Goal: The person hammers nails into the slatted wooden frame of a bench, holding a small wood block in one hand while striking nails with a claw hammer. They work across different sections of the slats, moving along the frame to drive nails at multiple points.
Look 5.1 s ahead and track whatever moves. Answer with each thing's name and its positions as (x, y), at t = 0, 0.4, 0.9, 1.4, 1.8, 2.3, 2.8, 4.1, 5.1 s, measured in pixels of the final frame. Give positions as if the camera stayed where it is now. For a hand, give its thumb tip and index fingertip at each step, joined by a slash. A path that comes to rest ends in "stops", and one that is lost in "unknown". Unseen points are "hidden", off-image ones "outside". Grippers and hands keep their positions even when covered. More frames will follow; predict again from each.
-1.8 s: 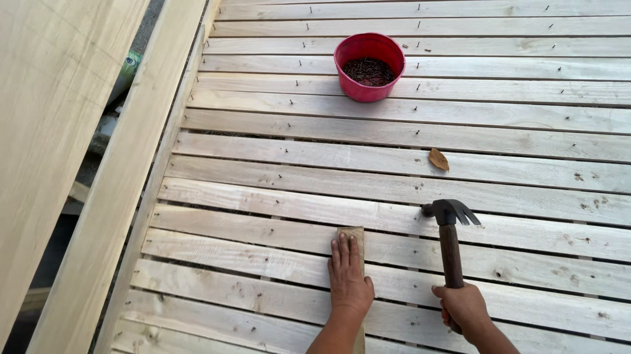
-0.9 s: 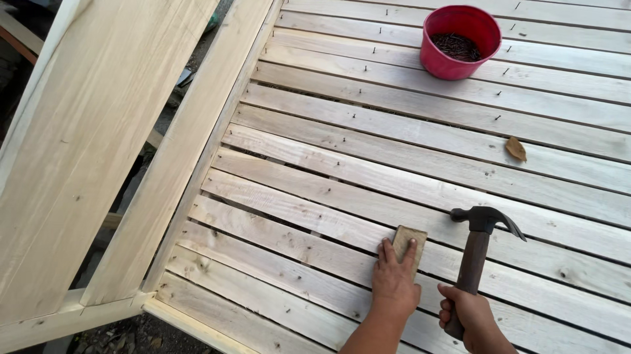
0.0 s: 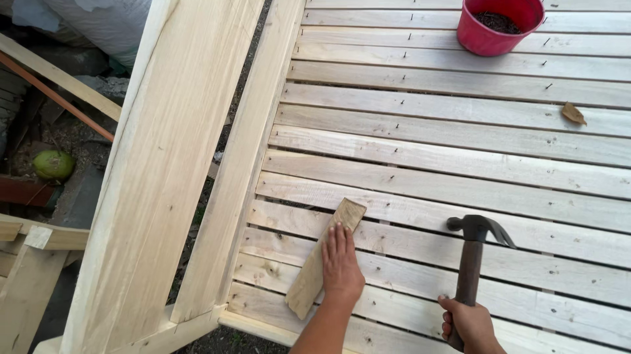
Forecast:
claw hammer with brown wooden handle: (472, 258) (447, 273) (444, 278) (443, 285) (445, 293) (439, 314) (436, 328) (414, 316) (415, 316)
left hand: (350, 266)/(345, 228) (343, 279)/(347, 250) (342, 306)/(346, 281) (355, 291)/(359, 260) (355, 287)/(365, 266) (358, 294)/(369, 270) (359, 287)/(368, 269) (356, 292)/(368, 270) (359, 293)/(370, 271)
right hand: (440, 300)/(447, 308) (429, 326)/(438, 334) (430, 333)/(440, 342) (425, 336)/(435, 345) (420, 342)/(427, 352) outside outside outside outside

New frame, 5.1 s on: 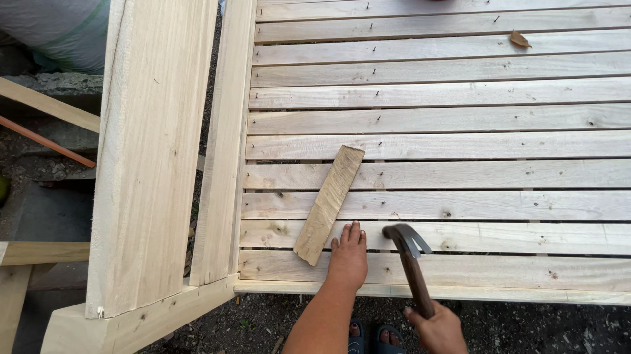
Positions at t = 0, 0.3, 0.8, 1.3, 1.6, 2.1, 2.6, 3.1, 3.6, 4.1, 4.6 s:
claw hammer with brown wooden handle: (410, 264) (453, 270) (466, 251) (429, 251) (413, 259) (406, 258) (402, 261) (404, 257) (404, 255) (415, 210) (395, 243)
small rectangular wood block: (329, 205) (329, 205) (329, 205) (329, 205) (329, 205) (330, 201) (346, 213) (343, 168) (352, 182) (340, 203) (343, 208)
left hand: (357, 252)/(362, 231) (355, 251)/(363, 229) (355, 252)/(365, 228) (356, 252)/(364, 230) (356, 251)/(363, 229) (337, 209)/(329, 184) (354, 221)/(337, 207) (354, 190)/(345, 169) (358, 208)/(356, 187) (351, 217)/(351, 200) (355, 211)/(356, 201)
right hand: (407, 308)/(416, 311) (413, 302)/(423, 313) (427, 286)/(435, 296) (416, 294)/(426, 302) (417, 306)/(428, 310) (414, 304)/(422, 305) (409, 310)/(416, 310) (411, 310)/(418, 311) (409, 307)/(417, 308) (399, 271)/(415, 286) (392, 293)/(411, 304)

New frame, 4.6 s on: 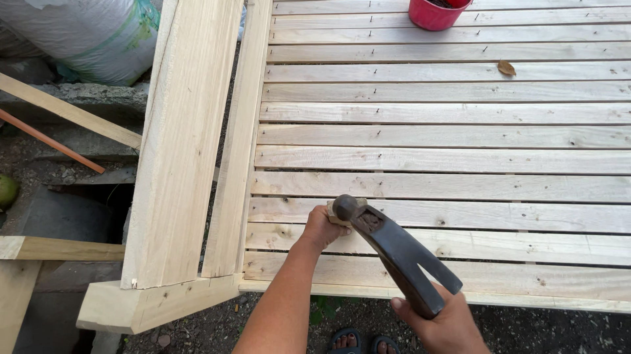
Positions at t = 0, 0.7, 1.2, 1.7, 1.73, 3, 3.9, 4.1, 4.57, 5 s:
claw hammer with brown wooden handle: (392, 252) (376, 250) (414, 243) (425, 245) (424, 245) (415, 233) (407, 230) (438, 208) (437, 213) (413, 231)
small rectangular wood block: (344, 214) (336, 215) (339, 217) (340, 222) (340, 221) (357, 199) (360, 201) stops
left hand: (354, 222)/(356, 212) (344, 209)/(347, 206) (345, 233)/(341, 214) (355, 235)/(350, 212) (355, 235)/(349, 208) (372, 208)/(366, 191) (373, 211)/(368, 193) stops
right hand: (389, 300)/(408, 312) (376, 296)/(383, 289) (397, 287)/(409, 304) (421, 292)/(433, 295) (420, 291)/(431, 296) (408, 277)/(418, 281) (407, 271)/(418, 274) (416, 254)/(424, 264) (426, 259)/(437, 262) (425, 269)/(436, 274)

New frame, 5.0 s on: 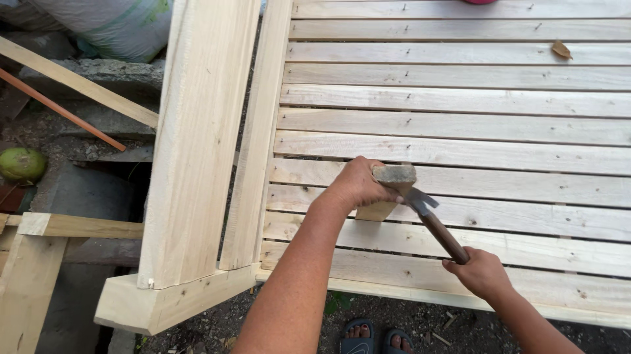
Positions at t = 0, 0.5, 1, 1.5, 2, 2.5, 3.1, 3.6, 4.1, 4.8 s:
claw hammer with brown wooden handle: (434, 224) (443, 224) (441, 220) (438, 220) (437, 217) (450, 170) (430, 177) (436, 176) (445, 185) (429, 184)
small rectangular wood block: (385, 193) (387, 191) (380, 191) (393, 159) (368, 170) (371, 164) (376, 169) stops
left hand: (401, 204)/(394, 186) (400, 203)/(393, 183) (396, 206)/(387, 179) (408, 179)/(401, 146) (380, 185)/(374, 155) (388, 174)/(381, 141) (388, 184)/(385, 160) (391, 186)/(387, 164) (391, 188)/(386, 167) (390, 188)/(386, 170)
right hand: (444, 264)/(455, 269) (458, 261)/(469, 264) (457, 257)/(471, 261) (453, 262)/(463, 261) (455, 261)/(466, 262) (449, 225)/(469, 234) (436, 227)/(457, 238) (444, 227)/(467, 238) (435, 237)/(456, 247) (439, 232)/(460, 244)

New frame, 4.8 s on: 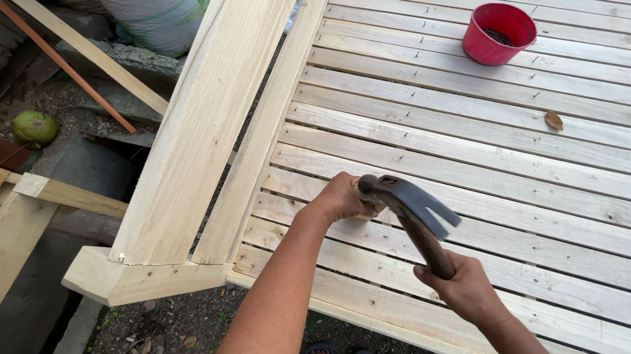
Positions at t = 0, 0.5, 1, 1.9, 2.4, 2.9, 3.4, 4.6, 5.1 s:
claw hammer with brown wooden handle: (414, 221) (435, 216) (422, 228) (423, 232) (421, 237) (418, 241) (417, 252) (457, 172) (422, 182)
small rectangular wood block: (368, 199) (371, 202) (376, 202) (378, 200) (376, 200) (377, 197) (380, 158) stops
left hand: (376, 217)/(375, 199) (377, 220)/(377, 196) (382, 219)/(382, 198) (383, 217)/(383, 194) (381, 218)/(380, 193) (383, 218)/(387, 191) (393, 173)/(394, 147) (389, 172)/(391, 152) (388, 177)/(390, 157)
right hand: (415, 269)/(433, 285) (419, 263)/(433, 274) (421, 273)/(432, 275) (424, 273)/(435, 277) (426, 279)/(435, 281) (419, 286)/(430, 292) (419, 301)/(430, 304) (420, 221)/(432, 235) (410, 239)/(425, 252)

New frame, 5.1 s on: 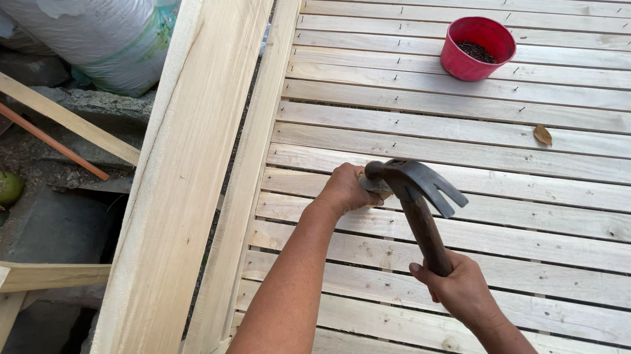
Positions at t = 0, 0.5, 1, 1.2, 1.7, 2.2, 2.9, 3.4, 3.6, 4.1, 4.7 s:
claw hammer with brown wooden handle: (416, 207) (413, 222) (447, 224) (448, 218) (433, 242) (432, 252) (437, 260) (456, 231) (420, 248) (424, 247) (423, 239)
small rectangular wood block: (373, 187) (368, 188) (371, 198) (374, 185) (368, 173) stops
left hand: (381, 206)/(380, 183) (380, 205)/(377, 188) (385, 213)/(381, 189) (385, 203)/(378, 181) (382, 176)/(372, 155) (386, 170)/(371, 146) (384, 171)/(369, 149) (387, 171)/(372, 150) stops
right hand: (411, 269)/(429, 282) (406, 273)/(423, 287) (428, 273)/(441, 287) (428, 269)/(441, 283) (425, 291)/(438, 303) (426, 299)/(435, 307) (438, 301)/(448, 306) (424, 273)/(432, 288) (418, 288)/(427, 297) (423, 287)/(433, 295) (425, 285)/(436, 290)

